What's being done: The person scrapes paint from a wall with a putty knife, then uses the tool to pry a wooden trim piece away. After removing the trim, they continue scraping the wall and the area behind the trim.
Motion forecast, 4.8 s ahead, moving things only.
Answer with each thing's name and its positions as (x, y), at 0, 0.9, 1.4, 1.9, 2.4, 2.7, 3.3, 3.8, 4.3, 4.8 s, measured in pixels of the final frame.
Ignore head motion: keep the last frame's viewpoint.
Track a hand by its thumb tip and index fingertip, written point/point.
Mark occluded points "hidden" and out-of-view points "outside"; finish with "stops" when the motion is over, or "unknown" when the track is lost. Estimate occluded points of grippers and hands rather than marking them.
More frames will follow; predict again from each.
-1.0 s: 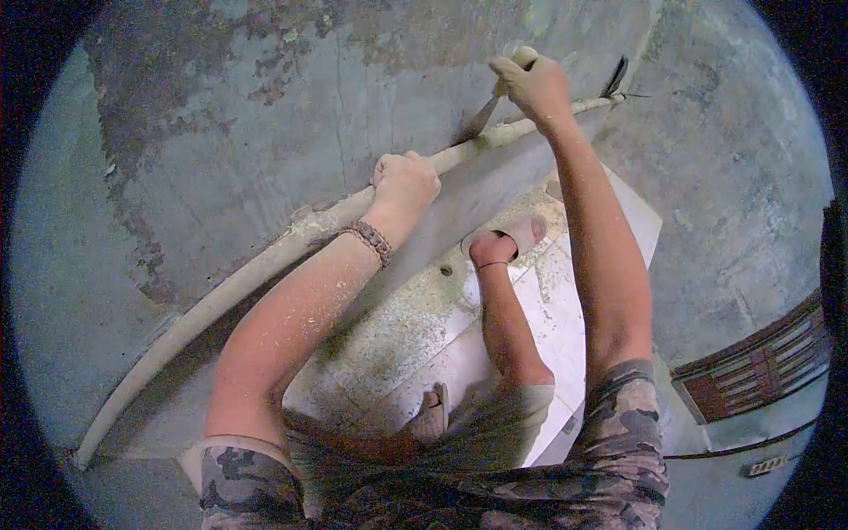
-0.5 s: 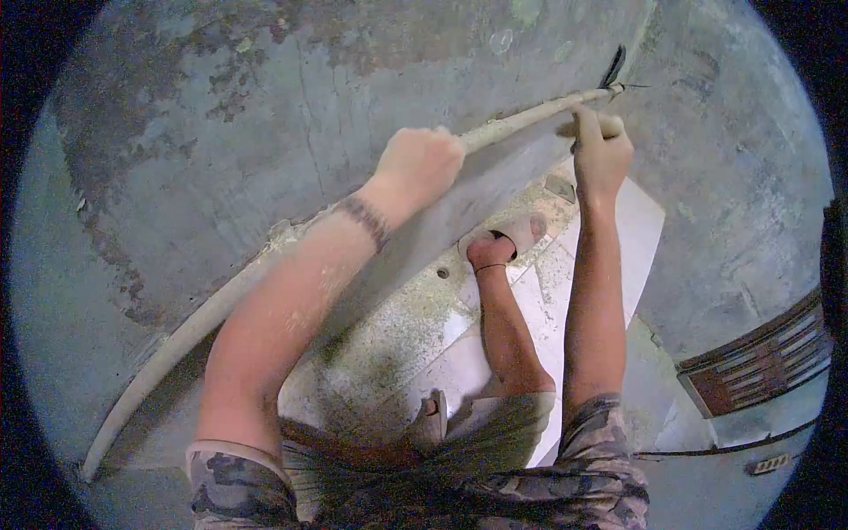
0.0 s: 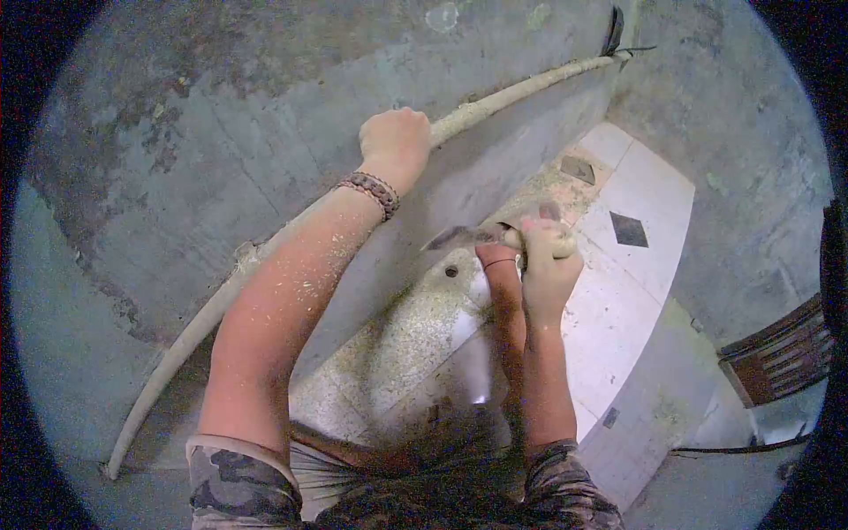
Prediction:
putty knife with wooden handle: (498, 237) (514, 261) (508, 206) (395, 197) (419, 163) (428, 156) (432, 202) (465, 279) (383, 318) (158, 321)
left hand: (411, 136)/(407, 140) (403, 139)/(395, 138) (375, 190)/(368, 173) (363, 208)/(353, 177) (397, 183)/(390, 162) (392, 170)/(393, 154) (399, 183)/(402, 162) (366, 226)/(360, 187) (204, 319)/(228, 307) (200, 315)/(224, 316)
right hand: (530, 219)/(529, 226) (542, 251)/(538, 255) (512, 234)/(526, 217) (415, 238)/(402, 203) (458, 178)/(439, 154) (449, 172)/(446, 145) (452, 231)/(447, 197) (467, 306)/(464, 301) (399, 356)/(407, 338) (145, 321)/(152, 288)

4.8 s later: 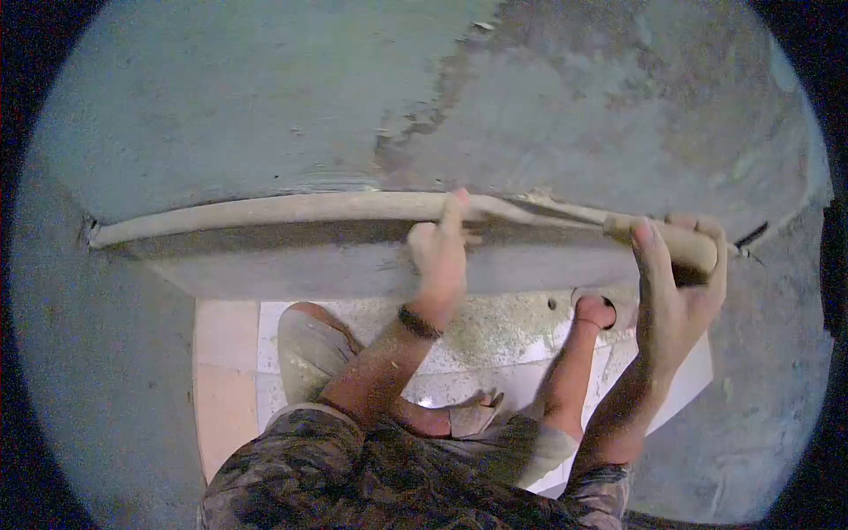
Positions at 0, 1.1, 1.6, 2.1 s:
putty knife with wooden handle: (607, 225) (365, 117) (338, 120) (401, 148)
left hand: (461, 198)/(463, 214) (334, 199)/(355, 209) (291, 192)/(317, 207) (302, 198)/(325, 222)
right hand: (629, 227)/(659, 225) (342, 89)/(384, 62) (308, 101)/(353, 70) (431, 111)/(456, 120)

